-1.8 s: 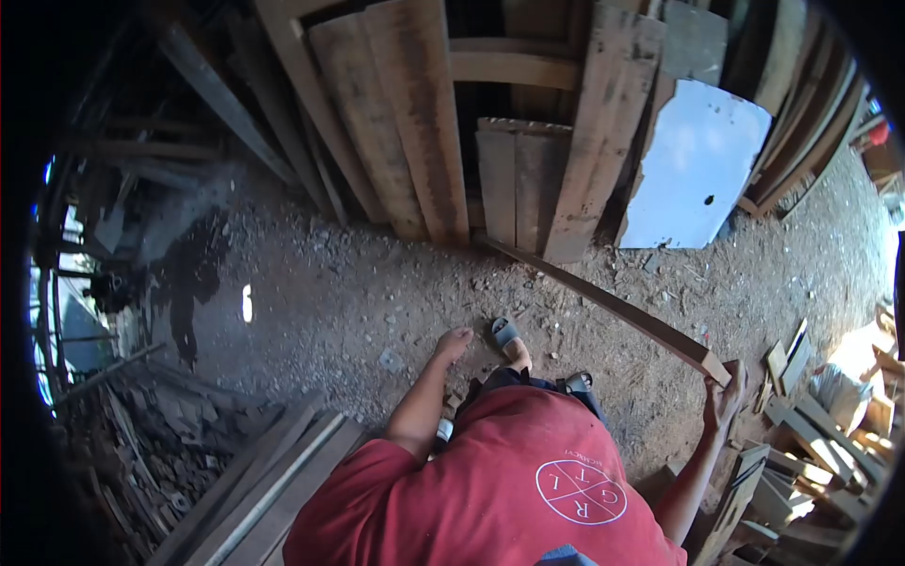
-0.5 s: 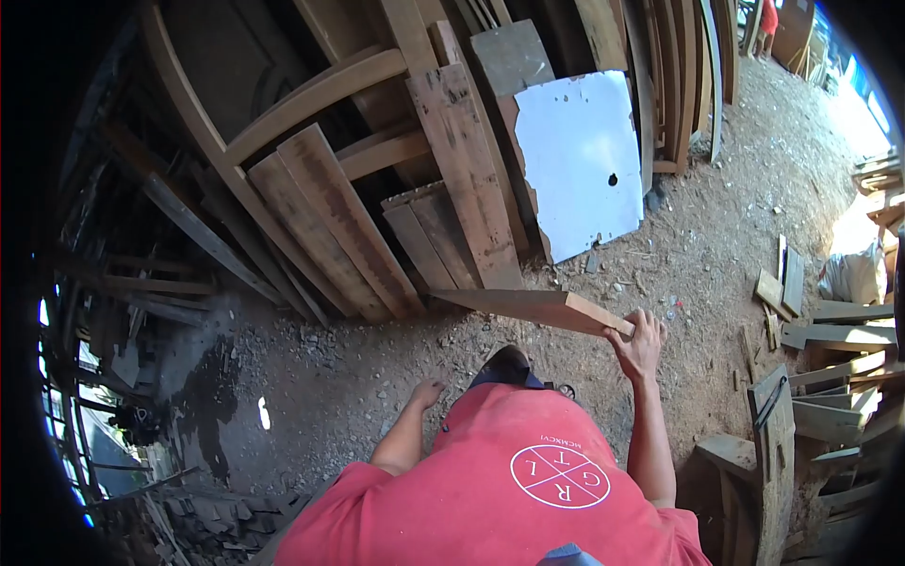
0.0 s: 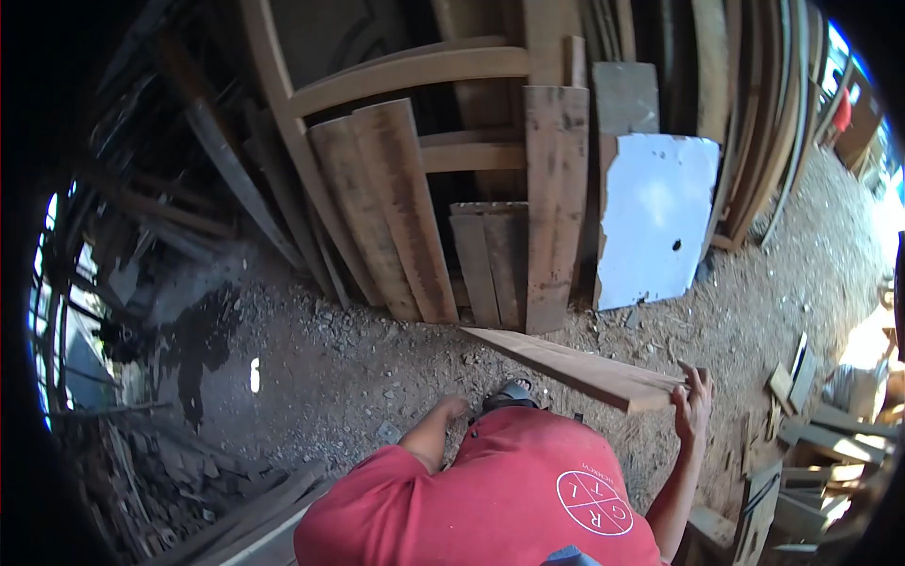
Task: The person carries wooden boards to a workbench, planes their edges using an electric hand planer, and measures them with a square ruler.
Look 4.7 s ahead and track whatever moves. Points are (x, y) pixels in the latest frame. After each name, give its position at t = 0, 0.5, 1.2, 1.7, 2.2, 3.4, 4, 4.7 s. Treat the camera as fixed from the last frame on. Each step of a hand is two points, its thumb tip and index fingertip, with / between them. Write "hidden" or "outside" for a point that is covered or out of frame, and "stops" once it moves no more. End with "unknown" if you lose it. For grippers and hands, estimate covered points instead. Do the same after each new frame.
wide wooden board: (580, 371) (561, 330) (555, 317) (545, 321) (543, 384) outside outside hidden
left hand: (469, 407)/(466, 406) (474, 360)/(474, 362) (463, 351)/(461, 355) (479, 341)/(479, 344) (474, 342)/(468, 334) (691, 465)/(689, 461) (779, 550)/(775, 534) unknown
right hand: (671, 384)/(684, 360) (639, 299)/(671, 281) (618, 305)/(661, 306) (604, 336)/(632, 339) (609, 372)/(615, 393) unknown

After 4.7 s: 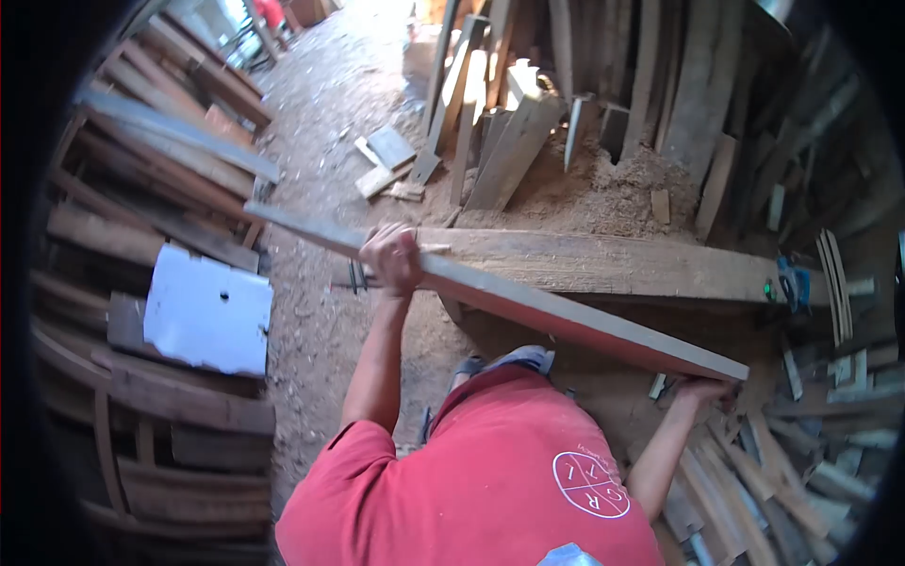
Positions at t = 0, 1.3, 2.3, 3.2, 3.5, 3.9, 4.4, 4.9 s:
wide wooden board: (509, 300) (627, 257) (661, 296) (726, 239) (721, 239) (687, 252) (665, 264) (650, 263)
left hand: (412, 229)/(408, 249) (648, 202)/(637, 223) (596, 216)/(585, 214) (699, 410)/(695, 419) (705, 407)/(700, 418) (704, 398)/(698, 403) (703, 400)/(698, 406) (701, 413)/(697, 422)
right hand: (741, 373)/(723, 358) (764, 271)/(767, 259) (763, 274)/(765, 264) (843, 230)/(836, 216) (845, 229)/(837, 218) (782, 261)/(780, 250) (766, 276)/(763, 266) (754, 271)/(749, 252)

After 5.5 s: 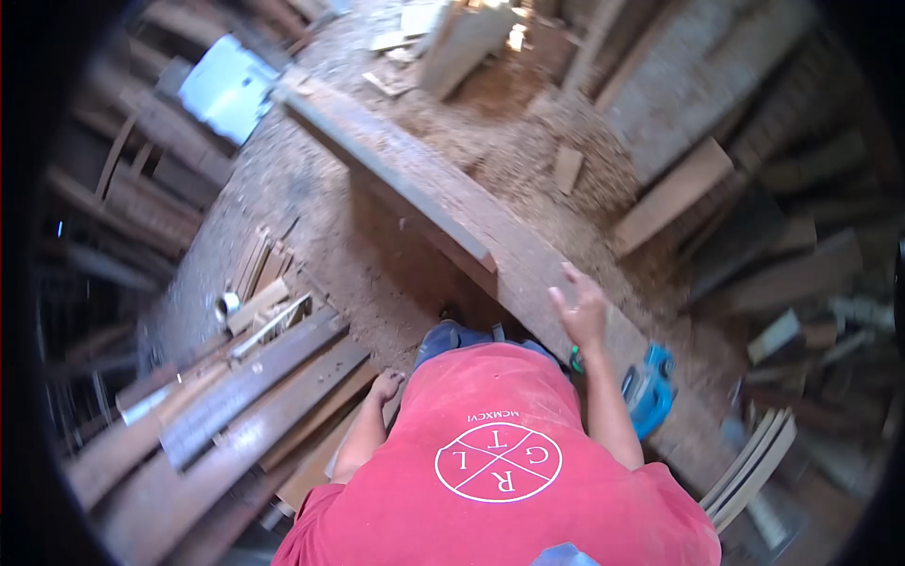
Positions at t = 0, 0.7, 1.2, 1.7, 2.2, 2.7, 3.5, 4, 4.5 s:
blue electric hand planer: (648, 392) (648, 392) (648, 392) (649, 391) (651, 371) (563, 368) (544, 313) (513, 281) (487, 239)
green tape measure: (577, 359) (583, 352) (623, 350) (607, 347) stops
left hand: (404, 373)/(402, 374) (413, 307)/(414, 308) (419, 362)/(416, 362) (474, 345)/(471, 341) (606, 365)/(615, 333) (548, 359)/(543, 323) (463, 286)/(446, 261) (491, 273)/(425, 224) (494, 268)/(435, 217)
right hand: (556, 292)/(568, 266) (563, 357)/(588, 339) (609, 346)/(636, 344) (652, 403)/(666, 408) (643, 398)/(648, 393) (557, 394)/(570, 387) (545, 369)/(574, 339) (527, 307)/(537, 291) (513, 265)/(494, 213)

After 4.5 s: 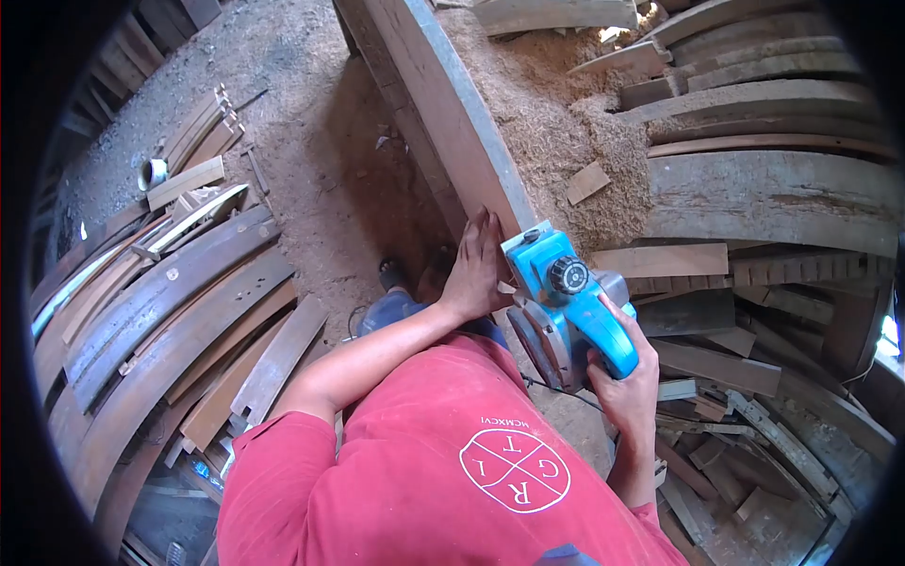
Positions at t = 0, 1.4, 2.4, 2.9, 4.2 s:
wide wooden board: (460, 127) (413, 96) (365, 19) outside outside
blue electric hand planer: (570, 307) (486, 108) outside outside outside
left hand: (518, 291)/(488, 215) (469, 276)/(474, 257) (459, 176)/(495, 121) (402, 82)/(453, 51) (408, 86)/(456, 61)
right hand: (594, 358)/(602, 300) (508, 97)/(506, 58) outside outside unknown

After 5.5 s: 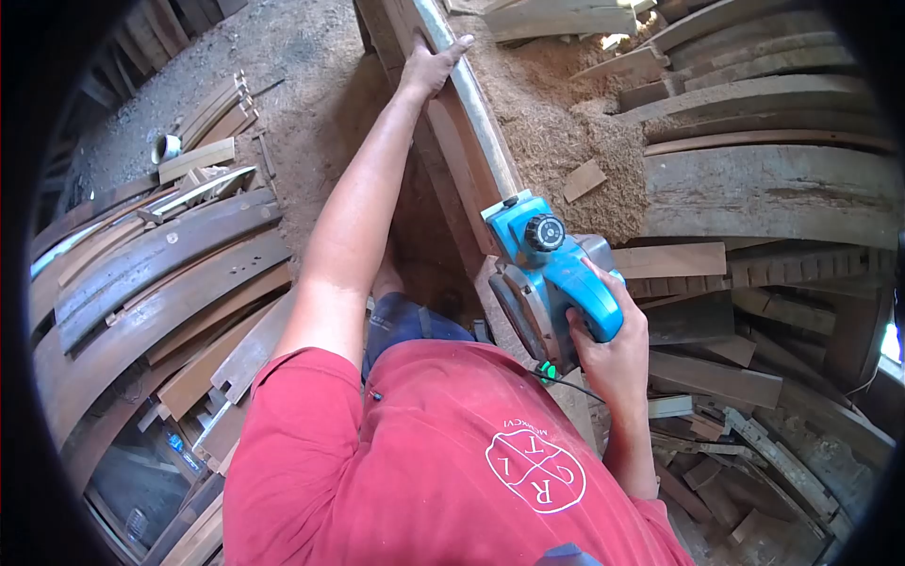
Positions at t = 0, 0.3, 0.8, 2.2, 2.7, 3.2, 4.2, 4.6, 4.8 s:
wide wooden board: (464, 125) (449, 116) (415, 101) (417, 72) (377, 11) outside outside outside outside
blue electric hand planer: (552, 279) (521, 234) (457, 142) outside outside outside outside stops
left hand: (471, 42)/(413, 36) (465, 35)/(415, 40) (450, 189)/(449, 177) (429, 146)/(426, 140) (415, 91)/(416, 62) (403, 49)/(434, 16) (426, 19)/(447, 3) (411, 4)/outside outside
right hand: (572, 313)/(588, 263) (568, 285)/(576, 233) (519, 157)/(525, 116) outside outside outside outside outside outside

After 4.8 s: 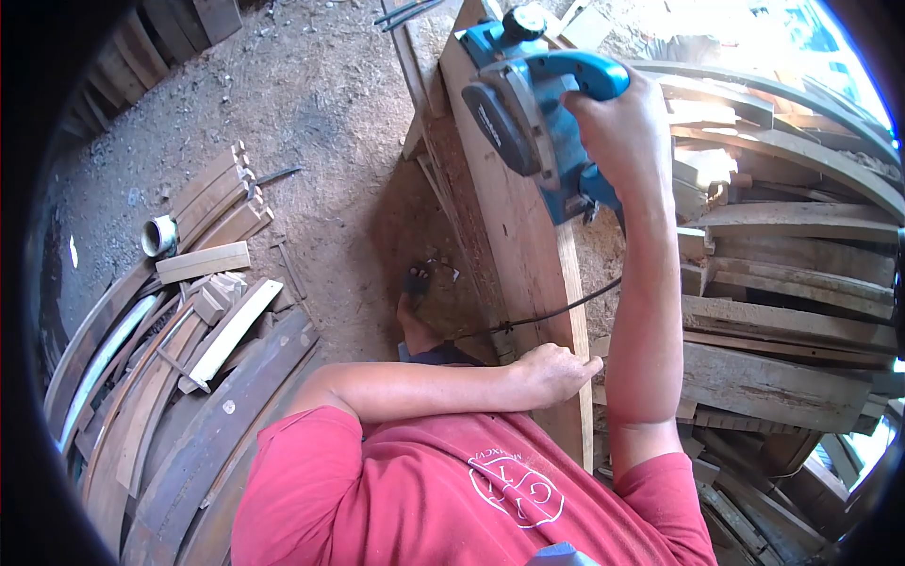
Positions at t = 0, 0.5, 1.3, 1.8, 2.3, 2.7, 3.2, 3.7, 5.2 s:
wide wooden board: (523, 255) (515, 209) (531, 308) (559, 390) (561, 411) (556, 411) (561, 406) (608, 441) (682, 469)
blue electric hand planer: (537, 113) (500, 10) (692, 433) outside (592, 520) (593, 515) (610, 565) stops
left hand: (569, 377)/(594, 351) (563, 356)/(591, 337) (551, 417)/(585, 406) (586, 408)/(613, 381) (583, 388)/(594, 359) (559, 418)/(537, 391) (536, 441)/(527, 412) (628, 559)/(641, 521) (668, 467)/(656, 421)
right hand: (572, 92)/(577, 79) outside (697, 281)/(701, 265) outside (565, 487)/(576, 481) (560, 481)/(569, 473) (568, 486)/(584, 479) outside (700, 556)/(707, 545)

